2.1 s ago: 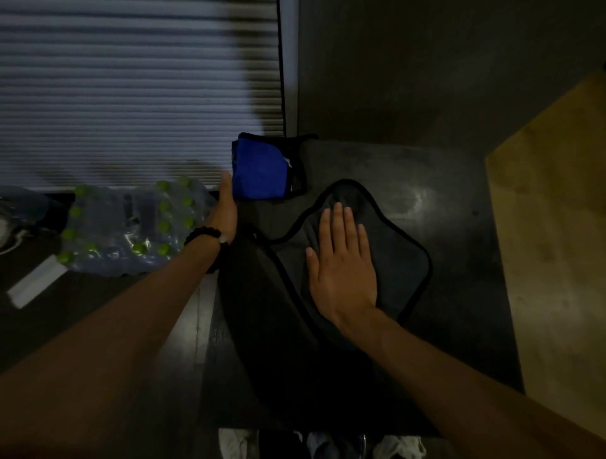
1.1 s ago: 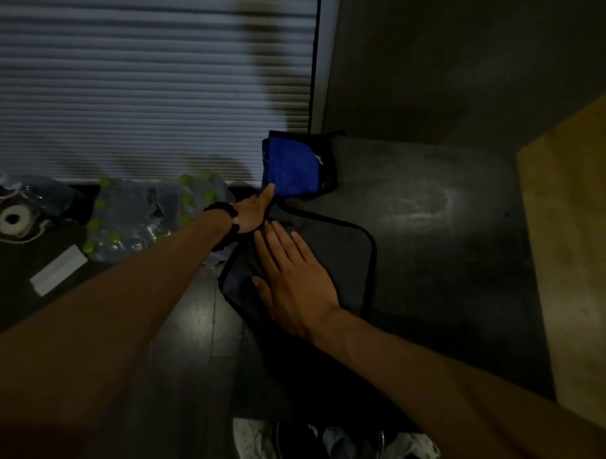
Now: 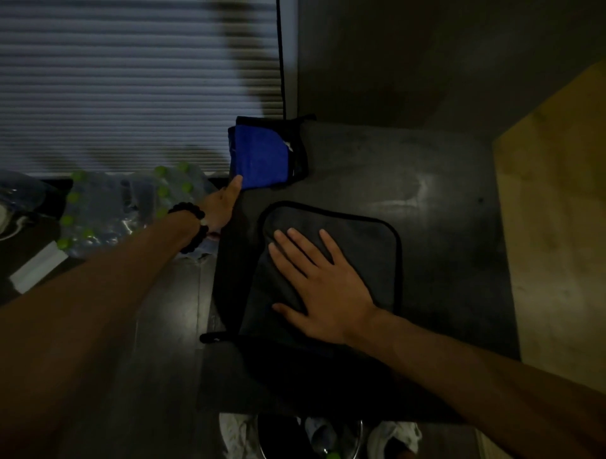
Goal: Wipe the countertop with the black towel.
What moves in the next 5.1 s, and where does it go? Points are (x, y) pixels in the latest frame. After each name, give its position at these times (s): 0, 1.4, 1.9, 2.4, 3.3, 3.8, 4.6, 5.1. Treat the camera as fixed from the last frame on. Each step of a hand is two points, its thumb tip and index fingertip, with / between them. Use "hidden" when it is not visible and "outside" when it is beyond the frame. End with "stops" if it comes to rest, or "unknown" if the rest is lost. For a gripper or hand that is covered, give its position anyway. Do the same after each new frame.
dark gray and blue towel with black trim: (322, 279) (468, 277) (469, 302) (458, 328) (297, 314) (247, 355) (329, 358) (443, 368)
right hand: (276, 300)/(278, 242) (440, 264)/(468, 220) (451, 286)/(488, 250) (422, 302)/(462, 271) (251, 317)/(271, 266) (193, 377)/(190, 324) (283, 386)/(271, 335) (393, 381)/(383, 330)

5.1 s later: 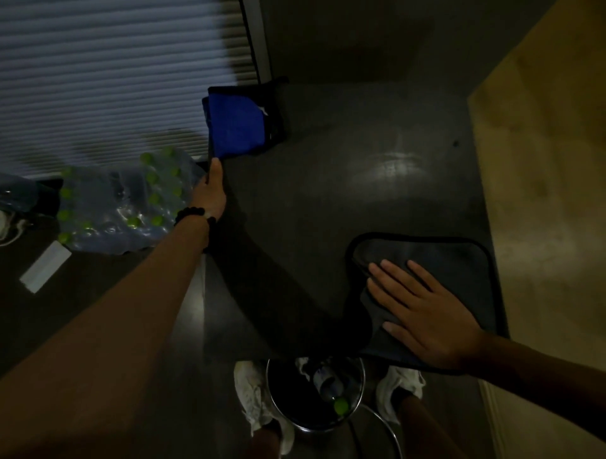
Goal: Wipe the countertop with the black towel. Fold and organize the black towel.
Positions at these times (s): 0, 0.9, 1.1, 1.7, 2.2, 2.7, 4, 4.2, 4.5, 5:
dark gray and blue towel with black trim: (426, 301) (456, 266) (455, 236) (447, 189) (442, 158) (429, 134) (343, 105) (339, 102) (340, 112) (343, 102)
left hand: (216, 157)/(207, 167) (215, 158)/(209, 171) (215, 157)/(208, 169) (214, 156)/(204, 168) (213, 156)/(207, 162) (213, 155)/(207, 162) (324, 46)/(332, 47) (324, 33)/(333, 36) (335, 54)/(335, 59) (290, 62)/(286, 56)
right hand: (381, 318)/(370, 275) (436, 272)/(422, 233) (436, 243)/(425, 204) (431, 195)/(421, 158) (423, 161)/(418, 126) (405, 135)/(400, 101) (382, 4)/(381, 31) (355, 90)/(367, 53) (349, 97)/(357, 75) (426, 58)/(403, 62)

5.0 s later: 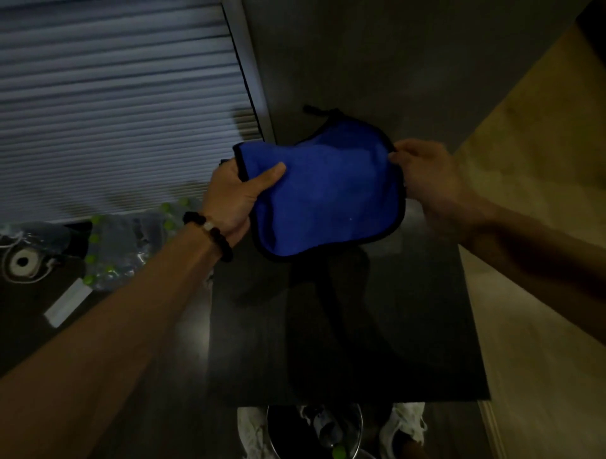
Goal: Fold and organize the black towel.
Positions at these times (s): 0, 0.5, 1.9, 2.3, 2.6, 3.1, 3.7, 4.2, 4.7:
dark gray and blue towel with black trim: (327, 189) (316, 173) (352, 183) (337, 199) (332, 191) (333, 146) (338, 182) (318, 194) (290, 149)
left hand: (281, 168)/(280, 158) (256, 168)/(224, 129) (356, 190)/(361, 183) (331, 161)/(337, 154) (319, 156)/(326, 146) (302, 138)/(311, 120) (291, 173)/(325, 162) (304, 195)/(298, 187) (258, 194)/(253, 168)
right hand: (394, 154)/(375, 156) (391, 153)/(382, 133) (355, 95)/(341, 108) (396, 117)/(365, 158) (371, 118)/(340, 148) (355, 132)/(346, 100) (382, 131)/(370, 142) (323, 201)/(321, 184) (311, 167)/(298, 141)

